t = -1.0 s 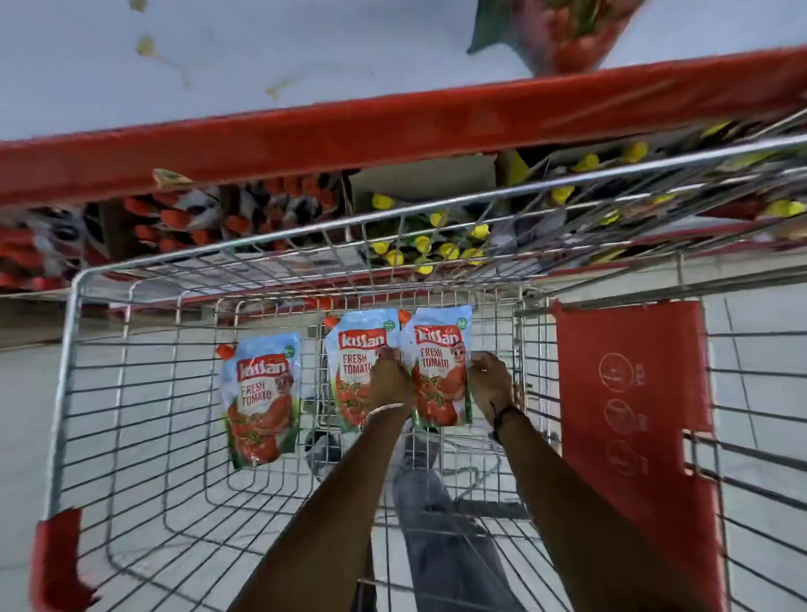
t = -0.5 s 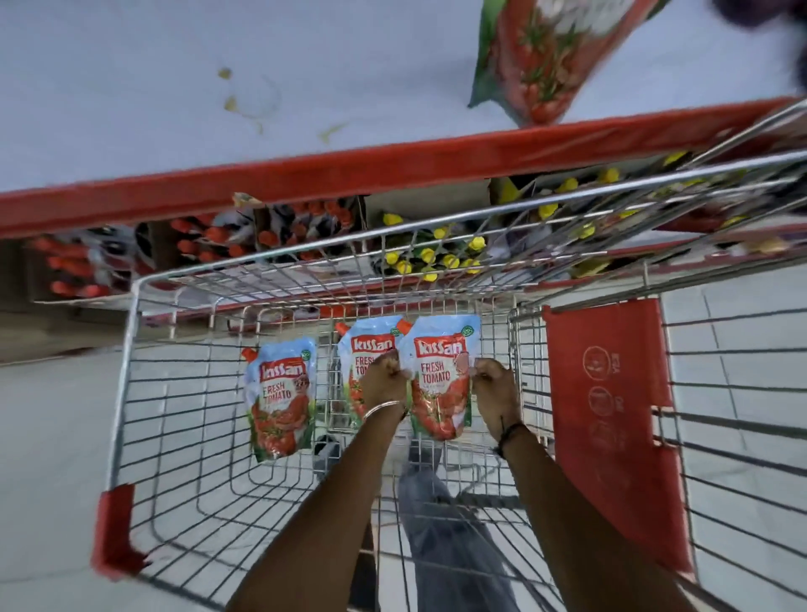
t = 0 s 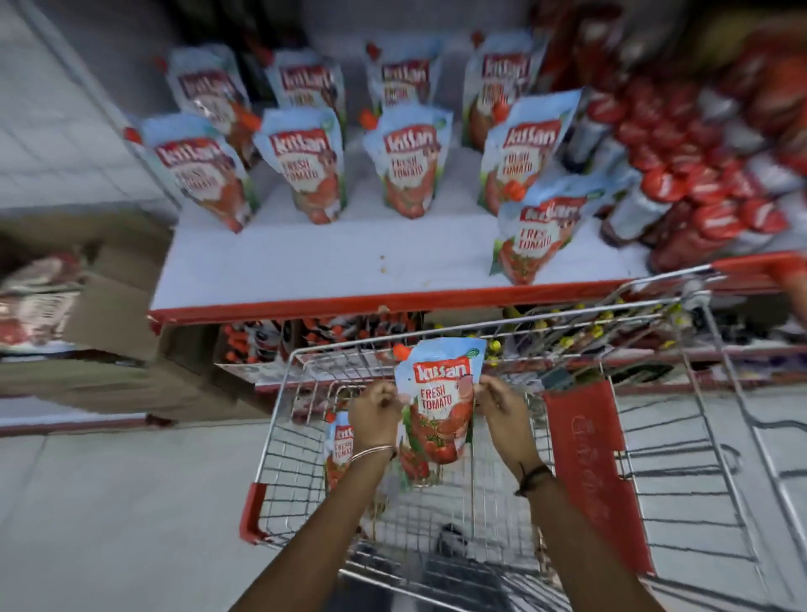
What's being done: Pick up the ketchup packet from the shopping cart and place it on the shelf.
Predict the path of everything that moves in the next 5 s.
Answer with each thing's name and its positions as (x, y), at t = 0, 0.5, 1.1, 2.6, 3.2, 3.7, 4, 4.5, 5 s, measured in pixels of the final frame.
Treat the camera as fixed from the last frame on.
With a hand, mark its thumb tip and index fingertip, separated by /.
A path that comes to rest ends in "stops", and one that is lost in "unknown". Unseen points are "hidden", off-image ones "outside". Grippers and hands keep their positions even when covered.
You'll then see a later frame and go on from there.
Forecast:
Kissan ketchup pouch: (440, 399) (422, 239) (431, 246) (439, 247) stops
Kissan ketchup pouch: (414, 462) (414, 462) (414, 462) (417, 440) (416, 442) (383, 411) (331, 348) (298, 242) (311, 253)
left hand: (406, 398)/(403, 404) (364, 242)/(359, 238) (387, 238)/(381, 240) (389, 435)/(392, 442) (390, 443)/(396, 438) (346, 415)/(344, 411) (282, 360)/(272, 355) (247, 245)/(234, 242) (266, 258)/(254, 254)
right hand: (477, 389)/(463, 384) (466, 223)/(455, 224) (469, 235)/(461, 229) (440, 439)/(436, 446) (435, 442)/(433, 439) (409, 410)/(405, 408) (365, 341)/(363, 341) (336, 231)/(338, 230) (341, 244)/(339, 246)

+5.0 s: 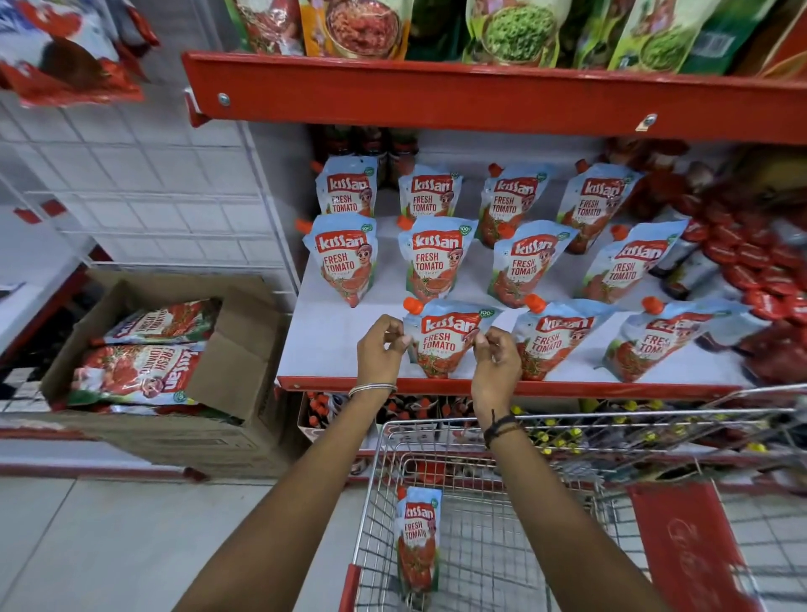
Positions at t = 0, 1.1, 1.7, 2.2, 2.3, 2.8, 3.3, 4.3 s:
Kissan ketchup pouch: (419, 538) (420, 531) (421, 536) (445, 535) (448, 526) (424, 442) (334, 334) (351, 338)
left hand: (405, 340)/(401, 337) (440, 532)/(407, 530) (427, 537)/(399, 533) (422, 519)/(420, 524) (423, 518)/(424, 524) (371, 449)/(380, 453) (281, 335)/(288, 339) (304, 330)/(313, 343)
right hand: (478, 334)/(477, 336) (445, 545)/(442, 552) (443, 548)/(437, 541) (464, 550)/(453, 538) (471, 542)/(463, 533) (461, 452)/(453, 451) (386, 351)/(376, 346) (391, 355)/(379, 357)

